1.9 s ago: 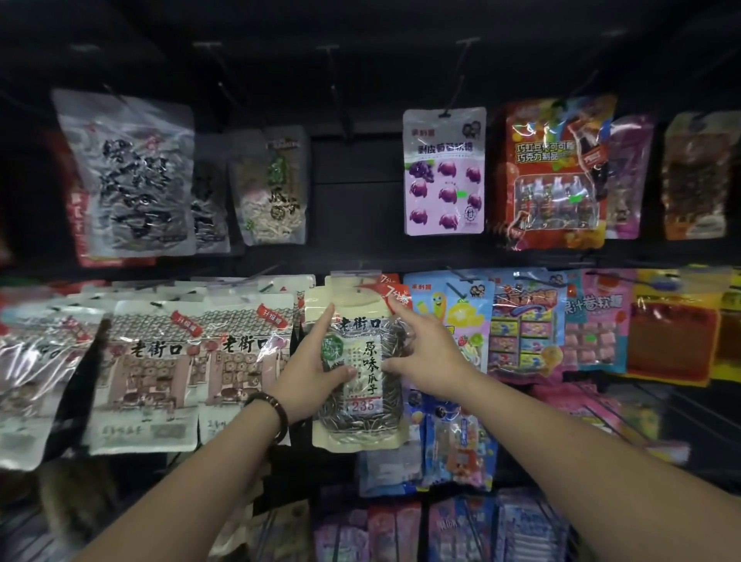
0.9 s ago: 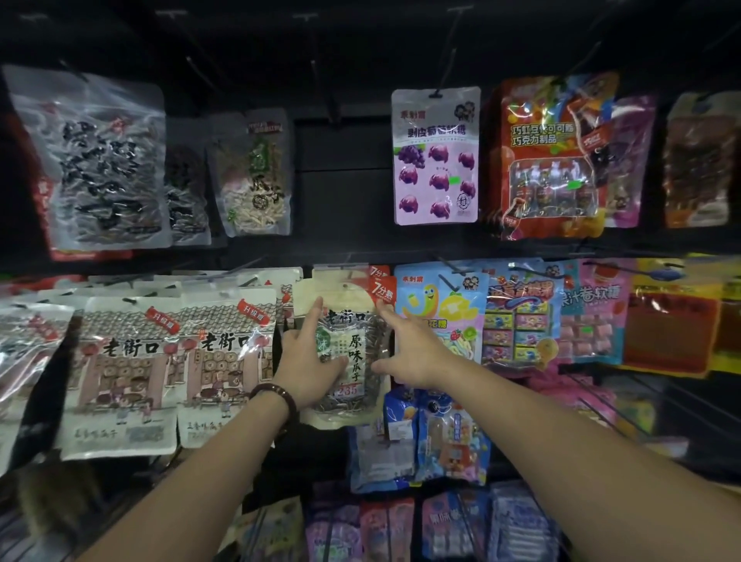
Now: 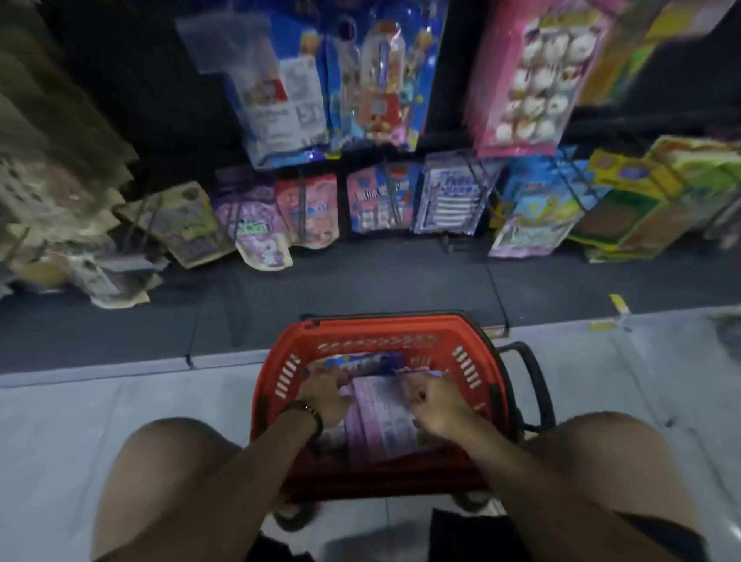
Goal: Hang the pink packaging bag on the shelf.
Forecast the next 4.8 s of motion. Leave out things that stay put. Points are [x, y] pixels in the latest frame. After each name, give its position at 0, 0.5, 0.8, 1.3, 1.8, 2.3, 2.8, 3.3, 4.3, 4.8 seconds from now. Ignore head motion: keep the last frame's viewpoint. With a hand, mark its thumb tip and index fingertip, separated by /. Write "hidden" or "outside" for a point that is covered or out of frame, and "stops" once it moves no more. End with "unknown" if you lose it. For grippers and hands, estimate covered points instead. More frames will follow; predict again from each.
pink and blue marshmallow bag: [394, 415] [403, 401] [405, 405] [405, 364] [412, 334] [355, 204] [341, 151] outside outside outside
left hand: [352, 393]/[348, 389] [386, 403]/[354, 382] [390, 405]/[382, 396] [382, 396]/[381, 372] [358, 344]/[360, 331] [433, 240]/[385, 186] [278, 109]/outside outside outside outside
right hand: [409, 403]/[411, 406] [420, 431]/[419, 421] [413, 422]/[418, 430] [436, 371]/[426, 373] [451, 318]/[439, 307] [363, 282]/[348, 215] [416, 165]/outside outside outside outside

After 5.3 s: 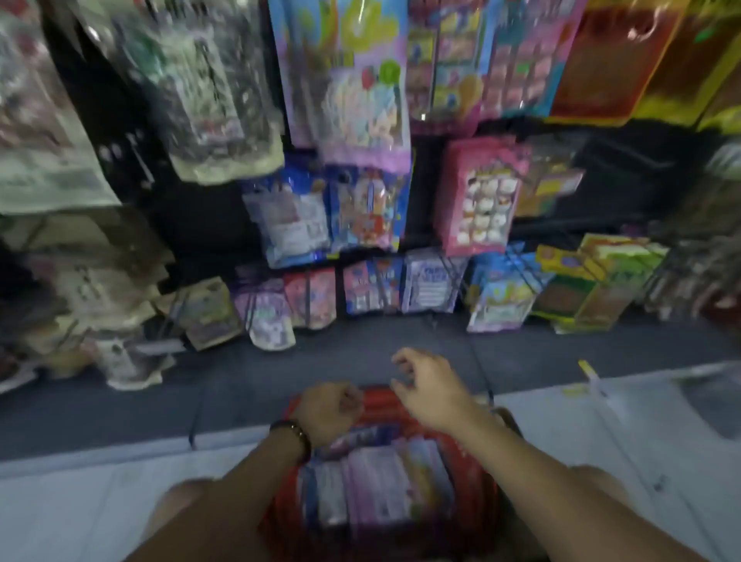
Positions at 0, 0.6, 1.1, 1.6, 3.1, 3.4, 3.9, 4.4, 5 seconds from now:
pink and blue marshmallow bag: [394, 482] [394, 484] [400, 483] [391, 474] [358, 437] [359, 395] [349, 147] [338, 36] [345, 43]
left hand: [359, 410]/[361, 409] [374, 501]/[349, 495] [385, 480]/[380, 477] [371, 491]/[367, 473] [328, 423]/[335, 402] [337, 387]/[306, 315] [318, 208]/[317, 97] [315, 119]/outside [314, 113]/outside
right hand: [393, 383]/[391, 366] [410, 504]/[413, 502] [410, 496]/[417, 497] [414, 480]/[438, 481] [391, 422]/[389, 367] [400, 373]/[399, 313] [403, 191]/[406, 95] [388, 95]/outside [394, 89]/outside

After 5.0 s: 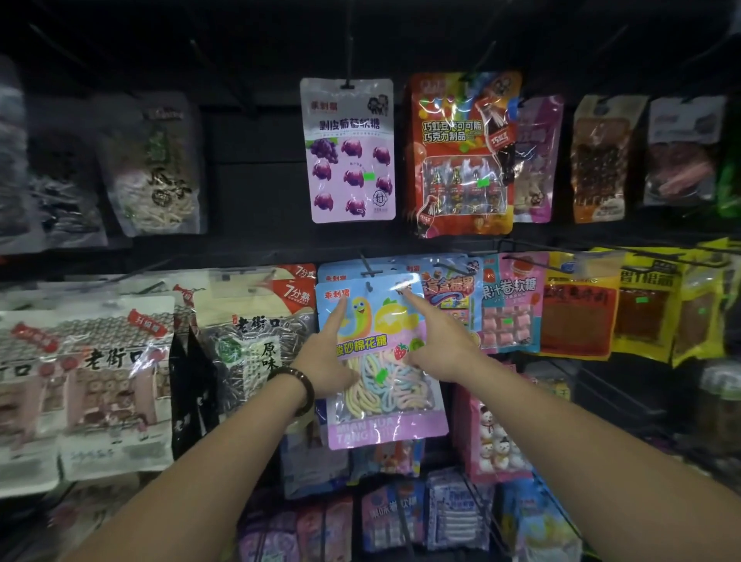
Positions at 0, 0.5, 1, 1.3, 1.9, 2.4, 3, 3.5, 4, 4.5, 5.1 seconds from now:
pink and blue marshmallow bag: [380, 359] [371, 334] [365, 312] stops
pink and blue marshmallow bag: outside outside outside outside outside outside outside outside outside outside [404, 527]
left hand: [349, 375]/[349, 291] [359, 388]/[345, 321] outside outside outside outside outside outside outside outside outside/[373, 453]
right hand: [412, 359]/[405, 287] [415, 386]/[409, 337] outside outside outside outside outside outside outside outside outside/[444, 453]

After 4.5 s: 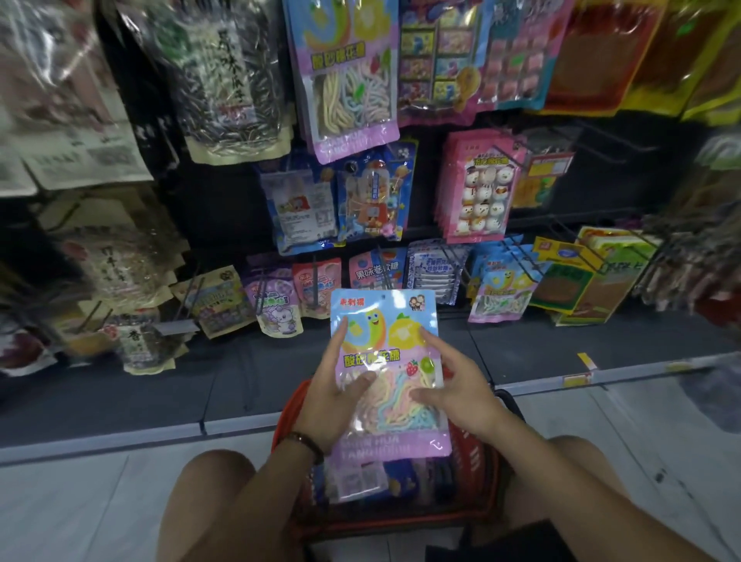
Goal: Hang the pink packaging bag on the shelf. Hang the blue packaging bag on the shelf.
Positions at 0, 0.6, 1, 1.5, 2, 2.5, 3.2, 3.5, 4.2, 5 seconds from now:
pink and blue marshmallow bag: [388, 374] [381, 188] [364, 69] [361, 37] [357, 47] [350, 20] [349, 59] stops
blue candy machine bag: [376, 481] [376, 481] [376, 481] [376, 481] [376, 481] [376, 481] [376, 481] [368, 450] [374, 449] [421, 411]
left hand: [374, 380]/[352, 325] [361, 229]/[347, 110] [346, 118]/outside [343, 87]/outside [336, 76]/outside [355, 98]/[331, 38] [358, 429]/[355, 428] [354, 435]/[341, 408] [357, 437]/[343, 433] [386, 410]/[375, 399]
right hand: [411, 397]/[418, 334] [409, 227]/[425, 119] [390, 110]/outside [395, 70]/outside [388, 71]/outside [398, 102]/[395, 42] [408, 414]/[401, 413] [404, 458]/[406, 454] [382, 444]/[385, 448] [411, 412]/[410, 406]

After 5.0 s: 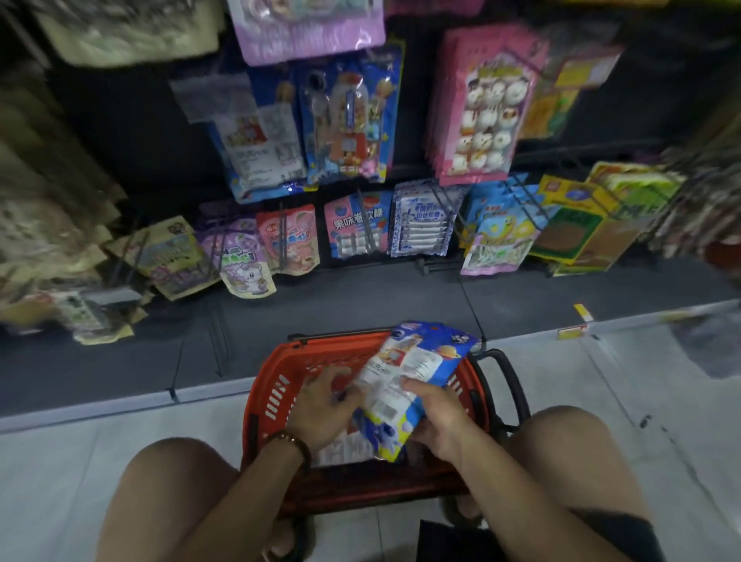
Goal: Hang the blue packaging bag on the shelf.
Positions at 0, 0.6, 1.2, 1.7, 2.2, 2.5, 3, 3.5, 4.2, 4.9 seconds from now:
blue candy machine bag: [408, 385] [376, 390] [364, 378] [382, 304] [377, 193] [378, 182] [371, 163] [362, 131] stops
blue candy machine bag: [345, 446] [345, 446] [345, 446] [345, 446] [345, 446] [345, 446] [345, 446] [345, 446] [345, 446] [339, 397]
left hand: [366, 388]/[355, 372] [383, 430]/[360, 378] [337, 385]/[343, 371] [370, 317]/[345, 240] [368, 210]/[340, 106] [365, 199]/[340, 97] [366, 181]/[333, 94] [360, 152]/[327, 86] [331, 364]/[319, 361] [332, 390]/[328, 389]
right hand: [396, 386]/[395, 377] [390, 398]/[378, 382] [393, 393]/[409, 328] [408, 326]/[425, 243] [406, 217]/[421, 106] [405, 203]/[421, 91] [396, 178]/[408, 79] [385, 146]/[396, 75] [393, 348]/[387, 350] [383, 436]/[389, 430]

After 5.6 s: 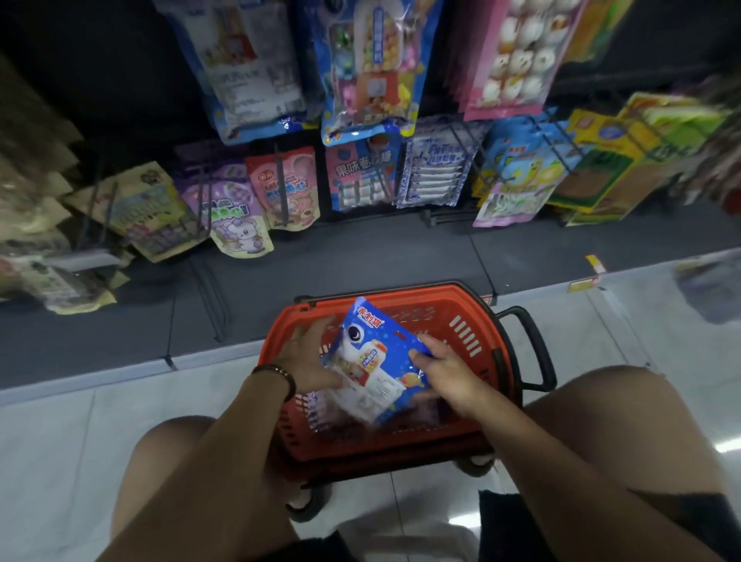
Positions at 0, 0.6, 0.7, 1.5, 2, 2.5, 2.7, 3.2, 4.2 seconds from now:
blue candy machine bag: [374, 362] [409, 344] [419, 343] [400, 297] [413, 244] [423, 120] [415, 110] [397, 96] [385, 35]
left hand: [344, 386]/[340, 324] [386, 354]/[379, 324] [401, 349]/[374, 309] [381, 310]/[366, 277] [411, 273]/[365, 143] [411, 168]/outside [408, 156]/outside [383, 132]/outside [356, 337]/[355, 335]
right hand: [411, 353]/[401, 349] [445, 352]/[430, 334] [455, 349]/[442, 328] [446, 334]/[457, 249] [451, 268]/[487, 148] [463, 124]/outside [453, 115]/outside [428, 106]/outside [412, 296]/[416, 284]

